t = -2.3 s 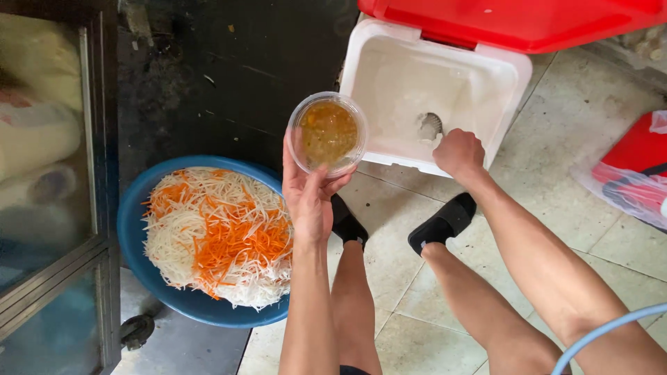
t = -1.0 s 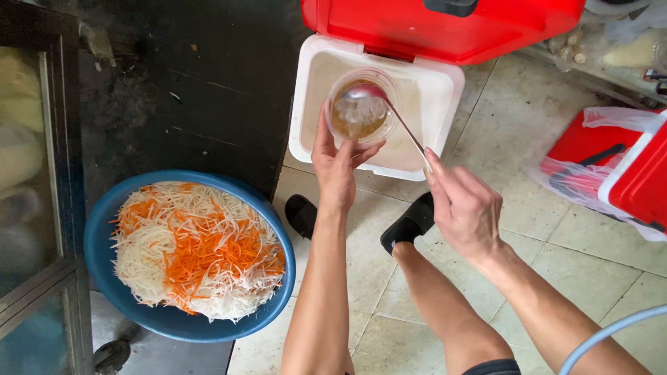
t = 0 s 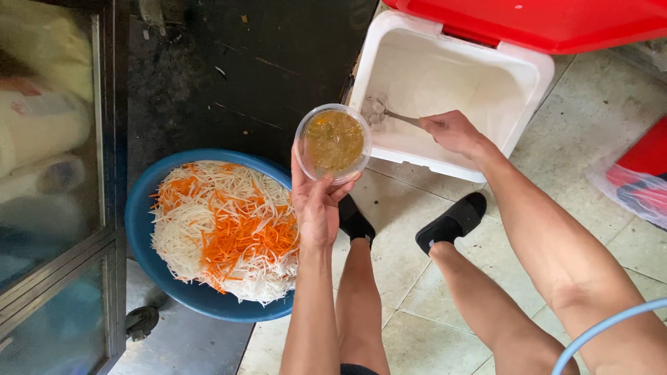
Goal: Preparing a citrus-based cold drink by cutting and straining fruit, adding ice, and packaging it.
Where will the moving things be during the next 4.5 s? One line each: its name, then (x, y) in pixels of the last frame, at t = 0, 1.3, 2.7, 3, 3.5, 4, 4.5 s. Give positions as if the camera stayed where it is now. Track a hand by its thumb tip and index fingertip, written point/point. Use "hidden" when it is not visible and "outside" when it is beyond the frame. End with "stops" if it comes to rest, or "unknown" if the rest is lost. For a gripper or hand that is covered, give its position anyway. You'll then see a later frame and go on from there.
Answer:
clear plastic cup of citrus drink: (333, 143) (381, 138) (439, 143) (443, 151) (319, 262) outside outside
metal slotted ladle: (392, 114) (473, 104) (509, 143) (512, 149) (428, 182) outside hidden
red cooler lid: (526, 21) (526, 21) (526, 21) (526, 21) (526, 21) (429, 147) (438, 147)
left hand: (329, 174)/(298, 137) (364, 169)/(334, 123) (409, 163)/(385, 116) (411, 177)/(390, 118) (324, 258)/(297, 197) outside outside
right hand: (423, 124)/(420, 126) (478, 140)/(478, 123) (543, 220)/(542, 196) (556, 232)/(551, 204) (458, 192)/(458, 185) (467, 161)/(470, 115) (327, 279)/(318, 250)

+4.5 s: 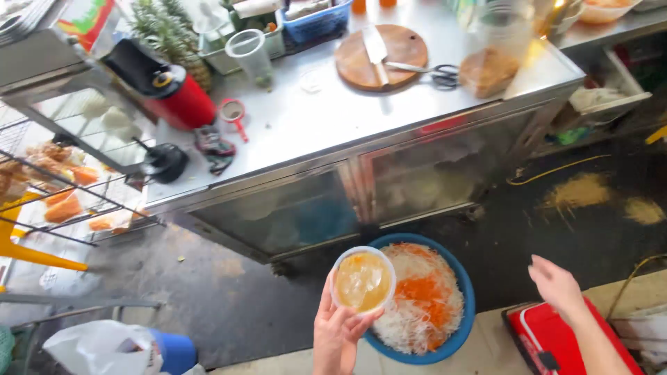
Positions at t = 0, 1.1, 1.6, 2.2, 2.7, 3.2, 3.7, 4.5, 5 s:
clear plastic cup of citrus drink: (363, 281) (251, 80) (289, 61) (279, 60) (297, 39) stops
clear plastic cup lid: (312, 80) (298, 60) (238, 17) (267, 35) hidden hidden hidden hidden (319, 31)
clear plastic carry bag: hidden hidden hidden hidden hidden hidden outside (158, 297) (247, 164)
left hand: (348, 309)/(333, 265) (246, 101)/(244, 82) (284, 73)/(284, 61) (264, 57)/(285, 57) (212, 121)/(220, 110) outside outside (89, 331)/(143, 309) (239, 165)/(247, 165)
right hand: (527, 272)/(530, 259) (334, 68)/(340, 69) (276, 59)/(269, 49) (274, 54)/(278, 40) (239, 74)/(233, 65) (130, 163)/(119, 164) outside (91, 291)/(115, 292) (229, 131)/(233, 127)

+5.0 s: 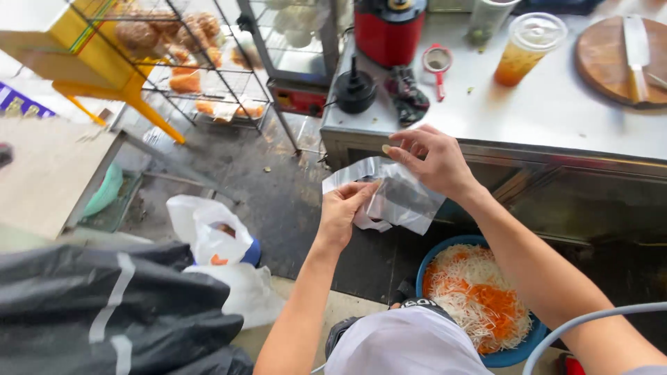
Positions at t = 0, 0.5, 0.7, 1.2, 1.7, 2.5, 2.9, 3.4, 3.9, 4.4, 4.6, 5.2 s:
clear plastic cup of citrus drink: (523, 54) (523, 54) (523, 54) (523, 54) (523, 54) (527, 2) (515, 37) (482, 74) (498, 54) stops
clear plastic cup lid: (538, 31) (538, 31) (538, 31) (538, 31) (538, 31) outside (535, 22) (485, 74) (500, 50) stops
clear plastic carry bag: (384, 196) (444, 138) (433, 114) (447, 79) (432, 93) (476, 77) (509, 104) (466, 89) (474, 100) (481, 102) (482, 89) (489, 71)
left hand: (370, 189)/(375, 187) (426, 123)/(411, 123) (406, 79)/(400, 77) (416, 54)/(418, 46) (432, 41)/(437, 52) outside/(477, 23) (457, 44)/(489, 51) (467, 46)/(464, 71) (462, 58)/(468, 65) (468, 68)/(469, 57) (466, 55)/(470, 42) (474, 35)/(473, 28)
right hand: (388, 157)/(390, 149) (476, 110)/(478, 107) (475, 96)/(482, 97) (471, 66)/(480, 59) (435, 92)/(443, 62) (520, 13)/outside (513, 35)/outside (467, 86)/(491, 41) (483, 101)/(518, 84) (538, 85)/(526, 79) (527, 68)/(530, 49) (538, 34)/(535, 29)

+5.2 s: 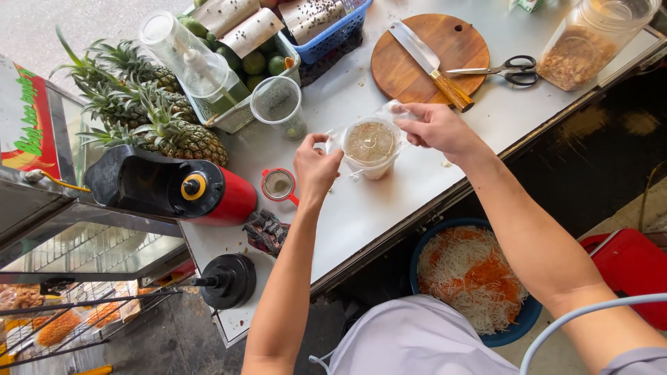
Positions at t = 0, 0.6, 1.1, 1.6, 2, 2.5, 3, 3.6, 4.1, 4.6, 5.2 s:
clear plastic carry bag: (369, 152) (363, 143) (358, 147) (360, 139) (372, 149) (369, 117) stops
metal-framed glass cabinet door: hidden hidden hidden hidden hidden (367, 290) (367, 290) (353, 240) (379, 279) (379, 288) (391, 283)
left hand: (336, 151)/(328, 138) (319, 113)/(331, 116) (327, 115)/(329, 113) (333, 114)/(313, 103) (357, 120)/(344, 97) (347, 315)/(352, 300) (351, 360)/(356, 346) (372, 344)/(372, 332) (405, 261)/(361, 277) (413, 285)/(367, 293) (411, 263)/(372, 284)
right hand: (397, 127)/(386, 114) (377, 109)/(380, 65) (368, 102)/(371, 102) (374, 94)/(387, 48) (383, 110)/(377, 78) (461, 270)/(458, 274) (450, 336)/(444, 328) (416, 221)/(417, 206) (443, 274)/(433, 257) (365, 192)/(370, 185) (478, 217)/(478, 212)

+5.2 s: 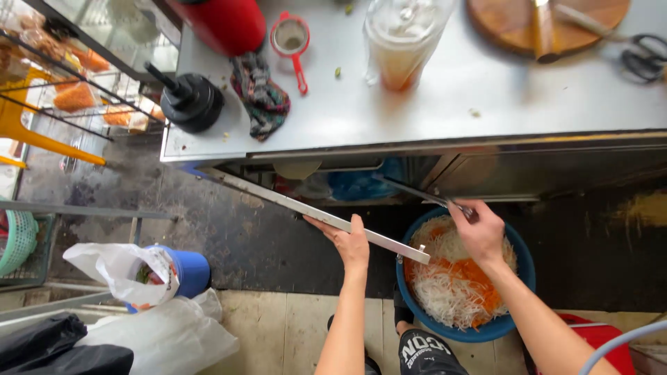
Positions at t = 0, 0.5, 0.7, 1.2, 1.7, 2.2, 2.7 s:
clear plastic carry bag: (402, 40) (402, 40) (402, 40) (393, 38) (371, 53) (382, 47) (398, 66)
metal-framed glass cabinet door: (318, 217) (306, 183) outside stops
wrapped black straw: (422, 195) (533, 131) outside outside outside outside outside
left hand: (354, 214)/(306, 215) (317, 155)/(296, 153) (388, 31)/outside outside outside (340, 3)/outside (364, 16)/(364, 25)
right hand: (453, 206)/(458, 202) (636, 129)/(632, 122) outside outside outside outside outside

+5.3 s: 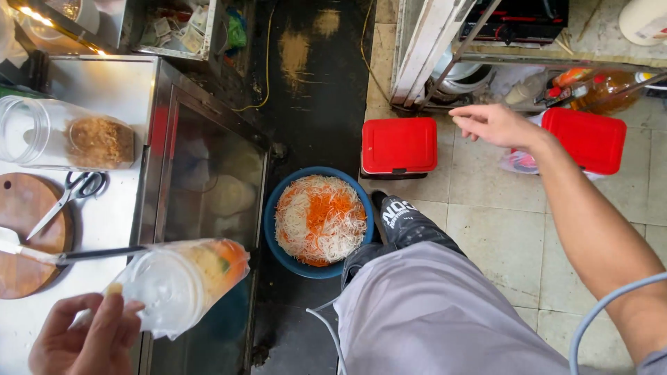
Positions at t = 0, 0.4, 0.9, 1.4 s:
clear plastic cup of citrus drink: hidden (229, 216) (236, 178) (203, 69)
clear plastic cup lid: hidden (203, 222) (223, 180) (199, 59)
clear plastic carry bag: hidden (218, 229) (236, 188) (213, 76)
wrapped black straw: hidden (159, 185) (201, 138) (187, 5)
right hand: (459, 120)/(452, 113) (452, 127)/(447, 120) (411, 130)/(402, 126) (319, 82)/(309, 79)

